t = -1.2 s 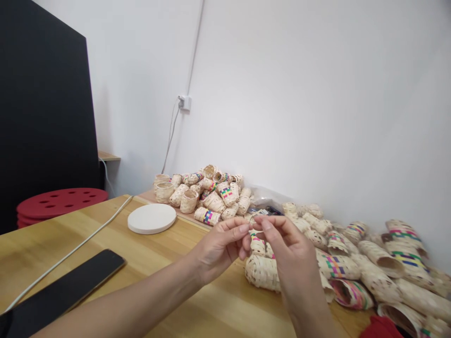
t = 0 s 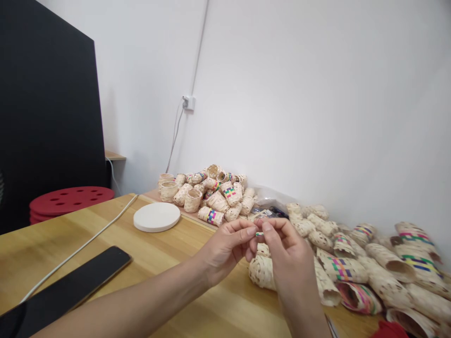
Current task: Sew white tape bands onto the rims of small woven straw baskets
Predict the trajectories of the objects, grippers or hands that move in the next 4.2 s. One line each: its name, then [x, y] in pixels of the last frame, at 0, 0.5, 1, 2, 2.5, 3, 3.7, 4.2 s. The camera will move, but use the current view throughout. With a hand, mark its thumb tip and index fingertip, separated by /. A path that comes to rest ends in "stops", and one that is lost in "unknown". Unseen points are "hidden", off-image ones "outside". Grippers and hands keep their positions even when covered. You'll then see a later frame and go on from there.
right hand: [263, 220]/[259, 228] [264, 220]/[260, 228] [263, 219]/[259, 227] [264, 220]/[259, 228] [264, 221]/[259, 229] [263, 220]/[259, 228] [259, 221]/[256, 226] [250, 227]/[248, 238]

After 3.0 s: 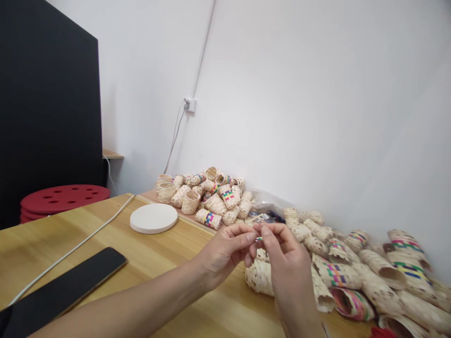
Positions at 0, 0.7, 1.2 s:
left hand: [257, 234]/[257, 239] [257, 233]/[257, 242] [251, 228]/[254, 233]
right hand: [263, 225]/[259, 233] [259, 226]/[255, 231] [249, 231]/[247, 243]

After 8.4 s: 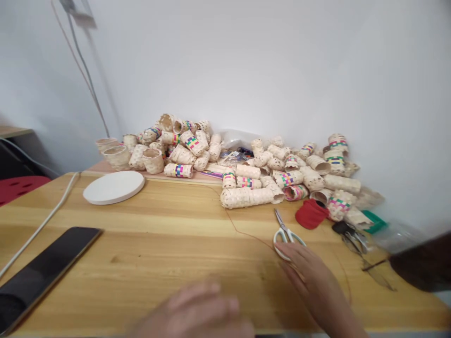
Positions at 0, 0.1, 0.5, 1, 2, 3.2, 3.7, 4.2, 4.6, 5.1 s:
red thread spool: [311, 214] [311, 214] [311, 214] [311, 214] [311, 214] [311, 214] [330, 218] [386, 229] [384, 233] [348, 237]
length of red cord: [264, 241] [264, 241] [238, 229] [225, 226] [142, 178] hidden [165, 224] stops
right hand: [283, 261]/[273, 247] [274, 251]/[262, 241] [239, 234]/[238, 240] [219, 222]/[221, 231] [362, 216]/[356, 222] [333, 227]/[335, 217] unknown

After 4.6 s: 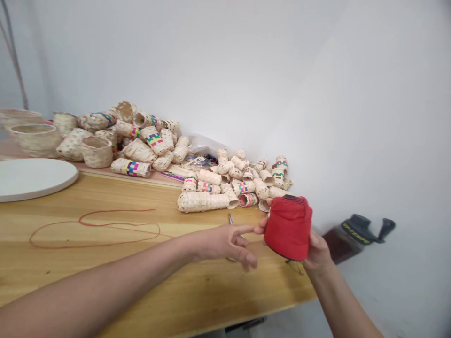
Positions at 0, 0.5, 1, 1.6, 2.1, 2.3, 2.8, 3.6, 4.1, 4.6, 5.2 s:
red thread spool: [289, 227] [271, 232] [285, 233] [258, 224] [263, 218] [260, 218] [256, 224] stops
left hand: [260, 265]/[264, 237] [216, 200]/[214, 211] [210, 193]/[209, 203] [183, 191]/[185, 199] [155, 203]/[156, 202] [190, 207]/[197, 195] [255, 221]/[258, 203] [254, 223]/[255, 217] [255, 223]/[254, 223] [255, 223]/[255, 227] [251, 217]/[254, 206]
right hand: [308, 230]/[265, 209] [288, 243]/[256, 221] [310, 244]/[255, 213] [260, 236]/[257, 206] [259, 229]/[262, 208] [252, 229]/[262, 210] [248, 228]/[256, 219] [262, 224]/[264, 223] [262, 224]/[265, 229] [264, 228]/[262, 229] [272, 234]/[275, 226]

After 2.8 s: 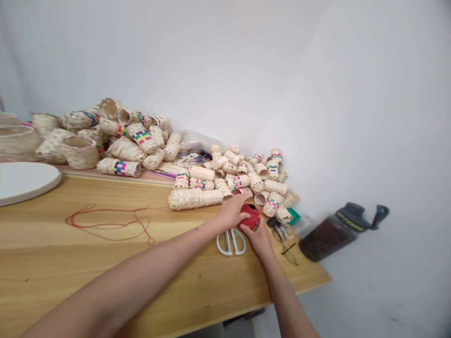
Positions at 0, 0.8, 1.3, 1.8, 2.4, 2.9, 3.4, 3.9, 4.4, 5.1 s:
white-handled scissors: [230, 238] [230, 238] [230, 238] [230, 238] [230, 238] [230, 238] [230, 238] [230, 238] [242, 264] [246, 234]
left hand: [248, 215]/[251, 196] [248, 216]/[248, 211] [248, 217]/[247, 217] [249, 217]/[249, 220] [244, 211]/[247, 200] [248, 221]/[252, 208] [243, 211]/[247, 206] [244, 211]/[246, 205] [242, 218]/[239, 214] [227, 218]/[227, 224]
right hand: [242, 223]/[251, 213] [256, 217]/[258, 216] [255, 217]/[258, 222] [258, 221]/[256, 223] [266, 227]/[269, 219] [248, 228]/[251, 215] [247, 224]/[256, 209] [233, 242]/[234, 240] [255, 275]/[249, 254] [252, 229]/[249, 232]

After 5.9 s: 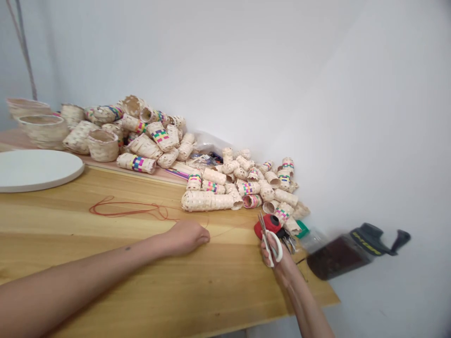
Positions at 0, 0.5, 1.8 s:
left hand: [208, 239]/[203, 248] [183, 240]/[175, 247] [260, 215]/[264, 219]

